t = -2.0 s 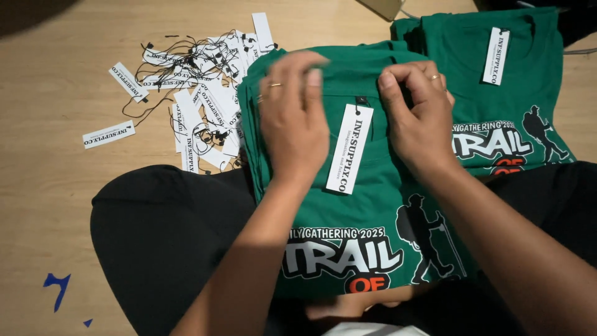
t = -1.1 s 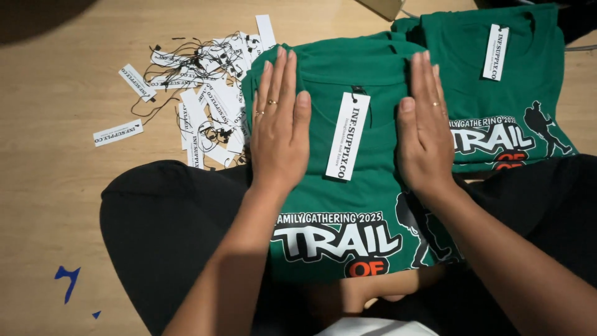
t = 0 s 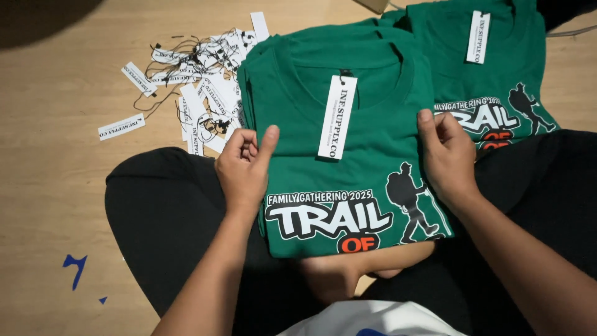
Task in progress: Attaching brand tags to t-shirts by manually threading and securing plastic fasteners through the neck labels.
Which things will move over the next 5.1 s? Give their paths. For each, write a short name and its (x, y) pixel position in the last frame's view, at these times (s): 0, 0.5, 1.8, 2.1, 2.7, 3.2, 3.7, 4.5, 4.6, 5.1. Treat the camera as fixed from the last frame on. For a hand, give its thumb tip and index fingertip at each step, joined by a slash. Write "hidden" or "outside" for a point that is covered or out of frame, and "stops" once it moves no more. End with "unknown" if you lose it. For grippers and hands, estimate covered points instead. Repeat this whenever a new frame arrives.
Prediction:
green folded t-shirt with hang tag: (345, 151) (345, 152) (348, 147) (348, 144) (347, 144) (348, 134) (349, 141) (345, 118) stops
left hand: (278, 130)/(262, 150) (277, 159)/(257, 157) (272, 67)/(270, 79) (260, 64)/(244, 100) (248, 76)/(256, 74) (254, 41)/(266, 47) (272, 119)/(240, 91) (281, 117)/(278, 89) (281, 117)/(277, 86) (282, 118)/(275, 81)
right hand: (426, 112)/(425, 134) (418, 142)/(431, 138) (431, 62)/(436, 37) (429, 62)/(441, 15) (414, 67)/outside (423, 24)/(425, 17) (422, 110)/(412, 113) (415, 104)/(415, 72) (412, 105)/(412, 72) (406, 120)/(411, 76)

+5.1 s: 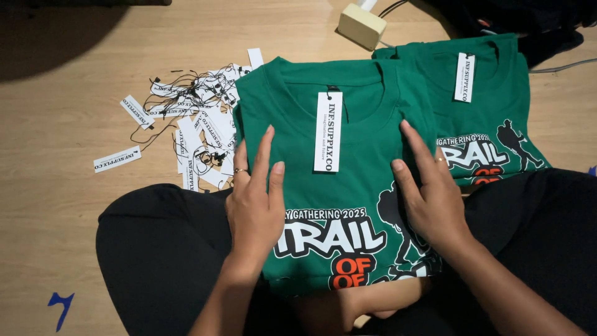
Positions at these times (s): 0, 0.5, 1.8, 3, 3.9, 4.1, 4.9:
green folded t-shirt with hang tag: (340, 168) (349, 162) (397, 96) (474, 104) stops
green folded t-shirt: hidden hidden (246, 238) (343, 201) stops
left hand: (278, 166)/(271, 130) (290, 153)/(285, 112) (355, 126)/(327, 77) (322, 96)/(313, 94) (334, 141)/(338, 118) (319, 143)/(320, 127) (220, 187)/(219, 183)
right hand: (397, 167)/(402, 125) (414, 154)/(419, 107) (449, 80)/(450, 28) (326, 101)/(326, 92) (346, 134)/(346, 121) (341, 128)/(341, 124) (346, 127)/(343, 124)

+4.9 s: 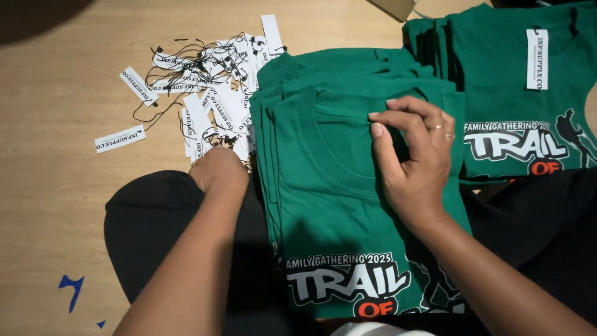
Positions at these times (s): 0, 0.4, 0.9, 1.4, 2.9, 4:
left hand: (226, 171)/(225, 166) (232, 166)/(219, 148) (229, 128)/(225, 124) (231, 87)/(231, 83) (247, 140)/(233, 140) (241, 124)/(238, 115)

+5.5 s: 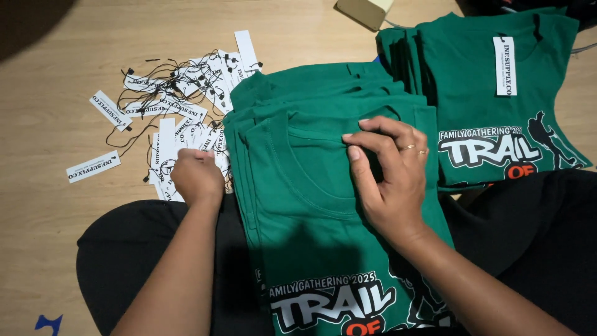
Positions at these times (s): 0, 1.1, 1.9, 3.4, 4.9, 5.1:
green folded t-shirt: (343, 220) (346, 225) (350, 228) (356, 226) (349, 229) (346, 229)
white hang tag with black string: (211, 143) (201, 174) (307, 199) (257, 204) (230, 195) (228, 196)
left hand: (207, 152)/(205, 160) (200, 127)/(199, 124) (336, 140)/(316, 93) (373, 132)/(366, 120) (338, 158)/(343, 148) (351, 158)/(339, 164)
right hand: (355, 149)/(349, 139) (355, 149)/(349, 141) (333, 160)/(315, 120) (356, 145)/(342, 144) (353, 139)/(355, 133) (356, 136)/(351, 127)

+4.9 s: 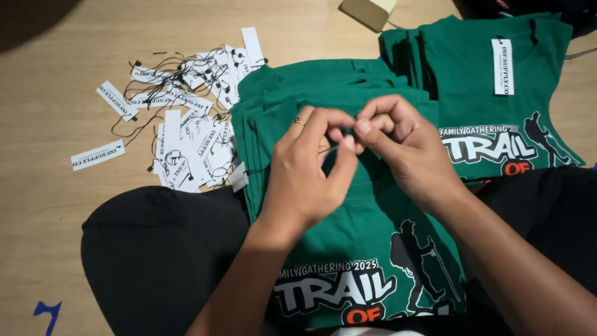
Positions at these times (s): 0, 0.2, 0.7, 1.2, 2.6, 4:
left hand: (346, 142)/(351, 131) (358, 143)/(346, 148) (333, 107)/(330, 113) (345, 130)/(343, 129) (341, 128)/(342, 128) (342, 126)/(342, 126)
right hand: (360, 126)/(361, 121) (362, 123)/(357, 116) (348, 145)/(349, 123) (357, 132)/(356, 124) stops

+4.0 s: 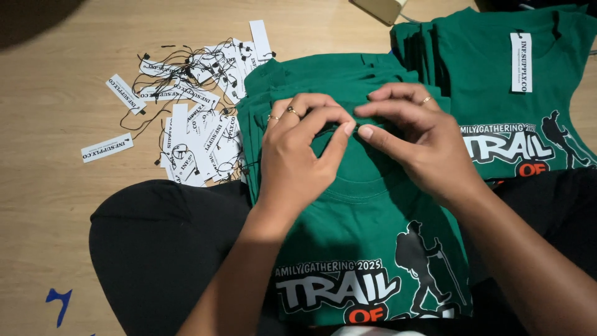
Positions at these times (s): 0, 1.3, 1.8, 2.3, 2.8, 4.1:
right hand: (364, 133)/(360, 112) (368, 136)/(371, 127) (367, 132)/(365, 122) stops

